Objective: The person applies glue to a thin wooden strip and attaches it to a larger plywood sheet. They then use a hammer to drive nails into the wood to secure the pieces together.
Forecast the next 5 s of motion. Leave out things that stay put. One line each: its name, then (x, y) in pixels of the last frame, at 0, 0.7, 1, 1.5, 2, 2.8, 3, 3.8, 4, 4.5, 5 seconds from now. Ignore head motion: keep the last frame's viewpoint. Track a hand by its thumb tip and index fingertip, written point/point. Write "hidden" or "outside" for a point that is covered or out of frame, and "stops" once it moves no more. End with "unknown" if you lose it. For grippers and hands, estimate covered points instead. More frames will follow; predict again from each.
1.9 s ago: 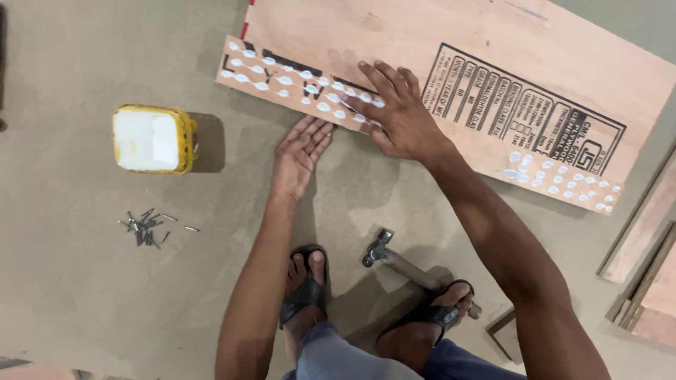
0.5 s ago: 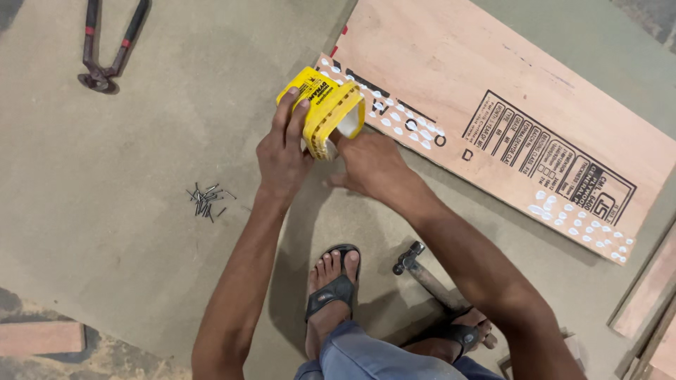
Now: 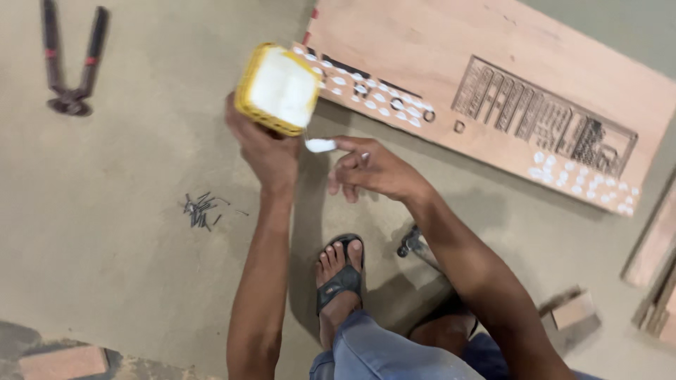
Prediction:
yellow glue tub: (279, 90) (241, 132) (241, 132) (241, 132) (241, 132) (239, 122) (272, 115) (367, 89) (367, 124) (310, 151) (312, 152)
left hand: (298, 120)/(241, 97) (343, 139)/(343, 135) (350, 135)/(351, 128) (354, 136)/(357, 128) (356, 136)/(360, 128) (266, 133)/(223, 119) (283, 140)/(243, 106) (358, 128)/(325, 81) (361, 148)/(330, 113) (316, 178)/(282, 147) (320, 175)/(289, 148)
right hand: (334, 176)/(318, 143) (508, 174)/(536, 164) (494, 169)/(523, 156) (454, 153)/(492, 137) (407, 146)/(451, 118) (345, 153)/(336, 108) (314, 180)/(298, 123) (391, 177)/(389, 141) (461, 176)/(474, 154) (480, 173)/(524, 169) (426, 160)/(476, 153)

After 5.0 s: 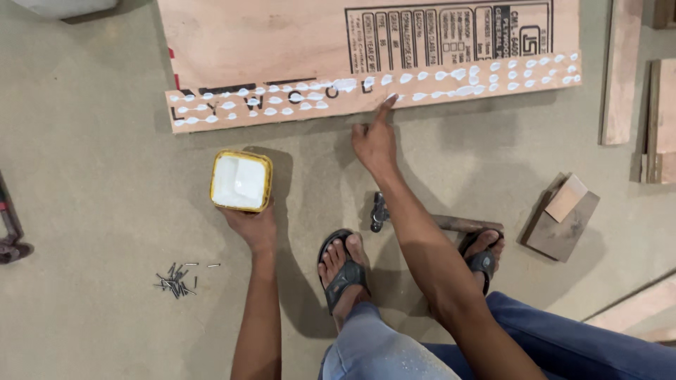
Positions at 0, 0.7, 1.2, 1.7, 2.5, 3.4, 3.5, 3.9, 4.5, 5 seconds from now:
yellow glue tub: (241, 182) (242, 179) (249, 163) (262, 133) (289, 135) (239, 159) (222, 170) (137, 230) stops
thin plywood strip with nails: (377, 92) (377, 92) (377, 92) (377, 92) (377, 92) (377, 92) (377, 92) (370, 90) (327, 156) (327, 156)
left hand: (270, 192)/(227, 183) (268, 187)/(227, 180) (270, 182)/(222, 162) (280, 156)/(226, 130) (306, 156)/(259, 135) (267, 175)/(222, 167) (252, 181)/(207, 179) (185, 223)/(141, 242) (273, 203)/(231, 198) (260, 200)/(218, 196)
right hand: (359, 127)/(401, 97) (321, 155)/(340, 106) (310, 189)/(279, 156) (313, 181)/(301, 133) (419, 111)/(458, 75) (328, 137)/(341, 90) (329, 141)/(333, 97) (379, 117)/(371, 54) (420, 91)/(454, 59) (427, 87)/(477, 56)

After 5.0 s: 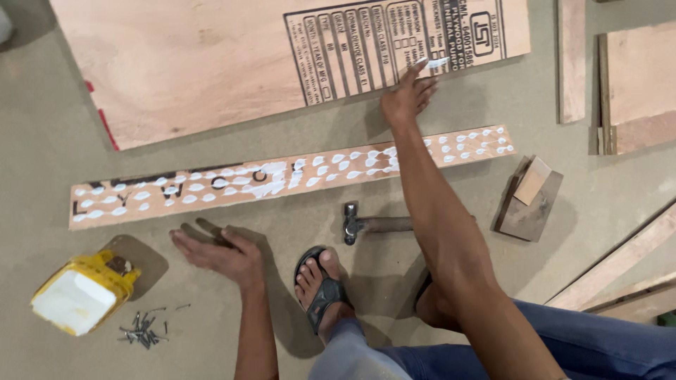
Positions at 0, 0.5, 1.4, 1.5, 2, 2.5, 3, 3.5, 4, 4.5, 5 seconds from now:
thin plywood strip with nails: (299, 174) (299, 174) (299, 174) (299, 174) (299, 174) (299, 174) (299, 174) (288, 177) (319, 164) stops
left hand: (225, 229)/(177, 233) (228, 224)/(187, 223) (227, 223)/(188, 218) (229, 226)/(189, 219) (230, 224)/(192, 216) (228, 223)/(192, 217) (251, 205)/(199, 191) (242, 206)/(238, 166) (292, 212)/(262, 164) (290, 210)/(261, 171) (288, 217)/(260, 168)
right hand: (387, 86)/(433, 49) (323, 117)/(359, 70) (305, 105)/(288, 91) (292, 103)/(269, 87) (301, 123)/(258, 81) (316, 109)/(286, 72) (390, 163)/(265, 102) (414, 178)/(359, 100) (370, 184)/(403, 102) (332, 210)/(407, 148) (412, 191)/(442, 126)

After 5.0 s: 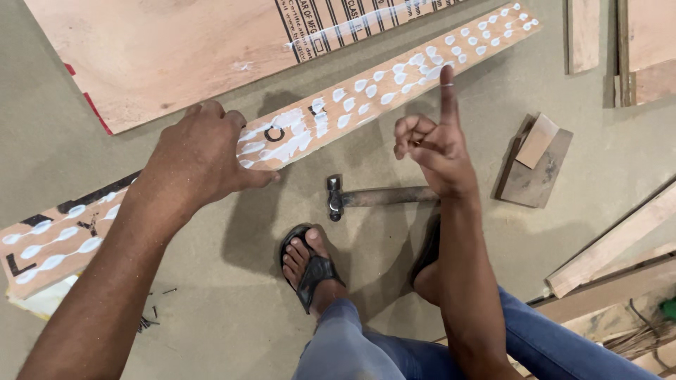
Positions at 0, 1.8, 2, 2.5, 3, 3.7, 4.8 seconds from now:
thin plywood strip with nails: (301, 129) (330, 136) (328, 150) (320, 100) (336, 5) (324, 24) (317, 26)
left hand: (270, 189)/(234, 135) (269, 188)/(252, 176) (274, 187)/(265, 162) (239, 72)/outside (158, 136)/(114, 131) (141, 127)/(101, 104) (134, 135)/(106, 111)
right hand: (413, 152)/(446, 69) (462, 133)/(431, 97) (481, 121)/(470, 53) (397, 68)/(392, 22) (405, 23)/outside (411, 30)/outside (387, 40)/outside

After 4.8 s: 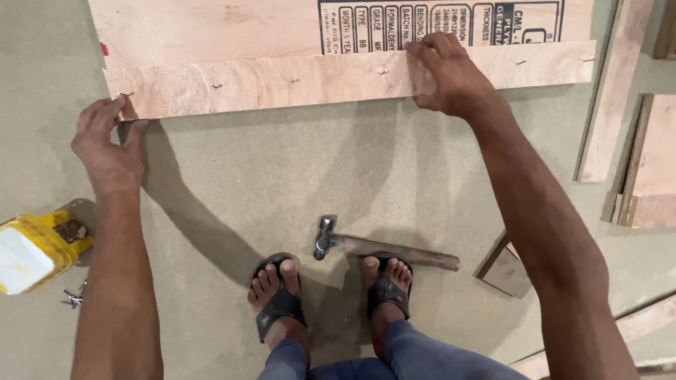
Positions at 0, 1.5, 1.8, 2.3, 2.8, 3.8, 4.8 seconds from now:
thin plywood strip with nails: (354, 77) (364, 80) (344, 86) (301, 109) stops
left hand: (146, 124)/(127, 96) (142, 127)/(124, 103) (111, 122)/(93, 99) (69, 128)/(42, 104) (68, 92)/(52, 85) (59, 101)/(49, 94) (63, 83)/(61, 80)
right hand: (416, 103)/(410, 46) (582, 72)/(608, 50) (563, 84)/(591, 58) (523, 115)/(553, 95) (521, 120)/(544, 99) (530, 123)/(546, 100) (526, 117)/(537, 100)

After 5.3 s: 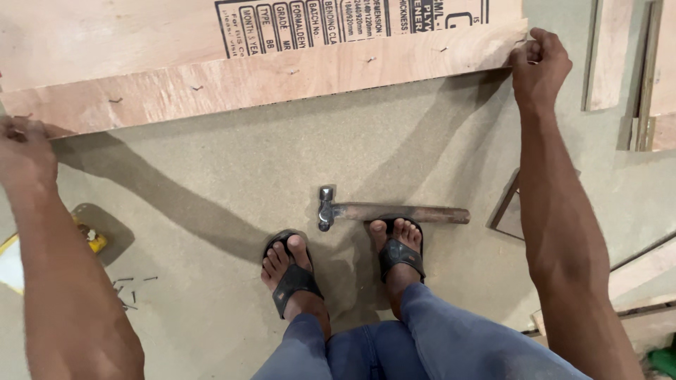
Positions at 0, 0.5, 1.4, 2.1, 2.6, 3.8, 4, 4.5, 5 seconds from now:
thin plywood strip with nails: (277, 79) (278, 77) (308, 75) (317, 71) (315, 74) (321, 72) (323, 71) (336, 71) (321, 72)
ball-peen hammer: (391, 212) (391, 212) (486, 178) (489, 189) stops
left hand: (31, 108)/(23, 101) (30, 95)/outside (471, 89)/(481, 49) (468, 81)/(485, 45) (469, 79)/(488, 44) (487, 80)/(496, 49) (476, 80)/(489, 54) (472, 79)/(484, 59) (479, 78)/(490, 55)
right hand: (519, 45)/(533, 23) (516, 48)/(549, 15) (477, 156)/(499, 142) (494, 76)/(514, 57) (493, 73)/(510, 57) (496, 72)/(512, 56) (496, 75)/(510, 60) (495, 71)/(508, 57) (497, 73)/(517, 41)

